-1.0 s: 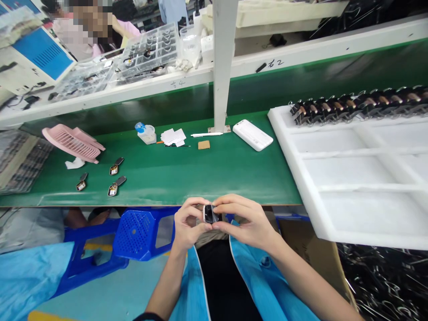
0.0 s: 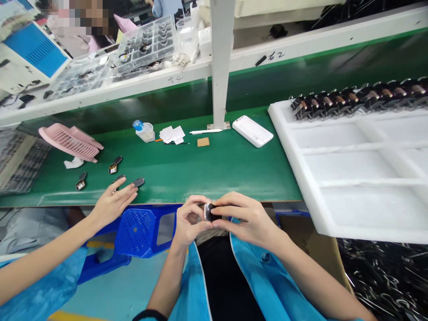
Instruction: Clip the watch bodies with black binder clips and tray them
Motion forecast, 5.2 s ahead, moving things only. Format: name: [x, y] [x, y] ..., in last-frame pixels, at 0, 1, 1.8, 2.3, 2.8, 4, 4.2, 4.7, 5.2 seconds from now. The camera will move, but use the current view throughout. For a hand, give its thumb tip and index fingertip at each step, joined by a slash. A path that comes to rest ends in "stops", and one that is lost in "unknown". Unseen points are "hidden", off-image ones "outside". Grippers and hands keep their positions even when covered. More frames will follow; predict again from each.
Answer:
rose-gold smartwatch body: [210, 212] [220, 210] [225, 205] [219, 181] [225, 187] [245, 194] [237, 194] [233, 194] [232, 193]
black binder clip: hidden hidden hidden hidden hidden [254, 202] [243, 201] [247, 195] [244, 195]
left hand: [211, 223]/[200, 220] [214, 222]/[209, 210] [220, 204]/[219, 200] [222, 183]/[218, 176] [230, 189]/[224, 184] [251, 199]/[250, 196] [244, 199]/[241, 197] [234, 192]/[228, 182] [235, 192]/[226, 182]
right hand: [214, 221]/[211, 214] [217, 213]/[222, 216] [232, 213]/[231, 209] [405, 244]/[410, 245] [379, 233]/[390, 238] [269, 197]/[259, 199] [248, 207]/[245, 202] [259, 196]/[249, 200] [252, 200]/[244, 200]

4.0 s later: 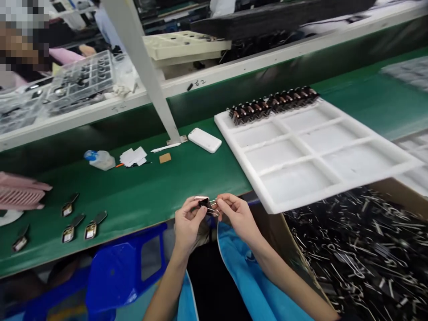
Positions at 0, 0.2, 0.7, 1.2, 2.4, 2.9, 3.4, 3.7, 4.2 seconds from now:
rose-gold smartwatch body: [201, 202] [195, 203] [194, 204] [194, 203] [176, 202] [170, 203] [170, 205] [171, 206] [179, 210]
black binder clip: [209, 207] [201, 208] [206, 202] [203, 202] [175, 215] [167, 217] [162, 213] [161, 211] [167, 212]
black binder clip: hidden hidden hidden hidden hidden [213, 176] [187, 192] [192, 197] [192, 199]
left hand: [206, 205]/[206, 202] [200, 206]/[200, 205] [193, 203]/[189, 194] [194, 202]/[189, 193] [178, 200]/[175, 194] [167, 207]/[169, 196] [171, 207]/[170, 196] [173, 208]/[173, 197] [180, 210]/[181, 201]
right hand: [217, 200]/[214, 202] [205, 213]/[205, 208] [213, 200]/[210, 205] [208, 206]/[206, 206] unknown

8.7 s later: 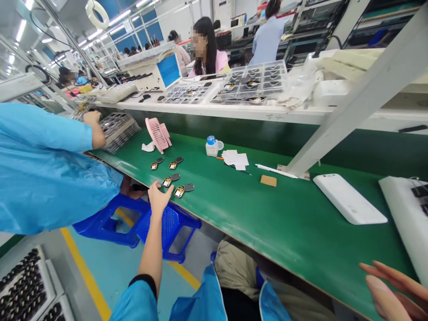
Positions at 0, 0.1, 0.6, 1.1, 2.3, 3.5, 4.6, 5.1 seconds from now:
rose-gold smartwatch body: [169, 181] [168, 181] [207, 189] [283, 242] [296, 264] [315, 281] [315, 280] [320, 283]
left hand: [171, 184]/[161, 180] [172, 183]/[163, 180] [204, 192]/[200, 184] [276, 246]/[274, 227] [278, 253]/[269, 250] [289, 282]/[285, 276] [284, 279]/[283, 275] [290, 283]/[282, 276]

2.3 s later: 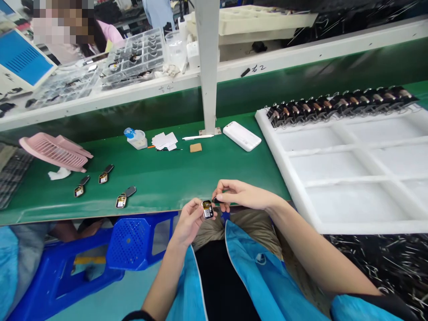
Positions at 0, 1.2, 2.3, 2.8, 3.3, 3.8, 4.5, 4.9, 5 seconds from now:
rose-gold smartwatch body: [209, 209] [216, 212] [216, 212] [215, 213] stops
left hand: [203, 206]/[203, 207] [213, 223]/[210, 220] [212, 222]/[209, 220] [213, 223]/[207, 222] [214, 224]/[208, 222] stops
right hand: [214, 198]/[220, 198] [227, 221]/[220, 212] [227, 219]/[219, 213] [222, 222]/[219, 212] [220, 224]/[217, 214] stops

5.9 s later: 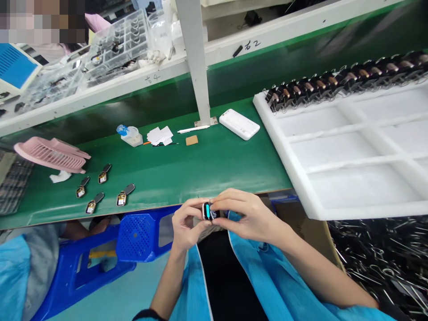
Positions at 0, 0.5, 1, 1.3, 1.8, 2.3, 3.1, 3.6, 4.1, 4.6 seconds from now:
rose-gold smartwatch body: [209, 211] [209, 211] [216, 216] [214, 206] [219, 209] [243, 225] [248, 226] [247, 216] [214, 195] [204, 201]
black binder clip: hidden hidden hidden hidden hidden hidden hidden hidden [260, 194] [220, 201]
left hand: [211, 222]/[205, 219] [211, 221]/[205, 219] [219, 231]/[213, 228] [215, 210]/[212, 201] [220, 215]/[214, 209] [235, 205]/[240, 211] [252, 223]/[248, 217] [254, 220]/[244, 211] [216, 195]/[212, 188] [201, 195]/[203, 191]
right hand: [213, 219]/[210, 214] [213, 221]/[207, 216] [219, 210]/[215, 217] [216, 208]/[214, 208] [219, 211]/[217, 211] [246, 225]/[244, 218] [325, 215]/[327, 213] outside/[415, 234] [272, 206]/[263, 206] [230, 199]/[221, 198]

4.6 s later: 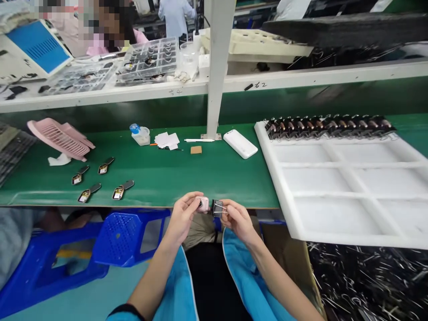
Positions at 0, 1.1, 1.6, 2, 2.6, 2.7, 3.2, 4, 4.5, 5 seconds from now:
rose-gold smartwatch body: [203, 204] [195, 197] [221, 214] [233, 218] [220, 213] [219, 211] [222, 214] [219, 216] [220, 216] [258, 194]
black binder clip: [217, 207] [198, 208] [218, 222] [228, 226] [210, 215] [210, 214] [210, 210] [206, 212] [209, 213] [248, 188]
black binder clip: hidden hidden hidden [320, 283] [255, 310] [251, 269] [247, 234] [232, 219] [231, 218] [270, 199]
left hand: [202, 198]/[202, 195] [199, 193]/[195, 188] [226, 215]/[220, 206] [235, 217]/[232, 212] [222, 211]/[222, 206] [222, 210]/[221, 205] [224, 212]/[226, 209] [222, 216]/[225, 210] [224, 214]/[228, 211] [219, 190]/[216, 174]
right hand: [227, 205]/[217, 205] [317, 248]/[309, 254] [322, 242]/[326, 250] [302, 254]/[292, 268] [260, 303]/[269, 320] [259, 272]/[262, 291] [252, 214]/[239, 220] [242, 218]/[230, 221] [239, 215]/[227, 216] [277, 194]/[269, 191]

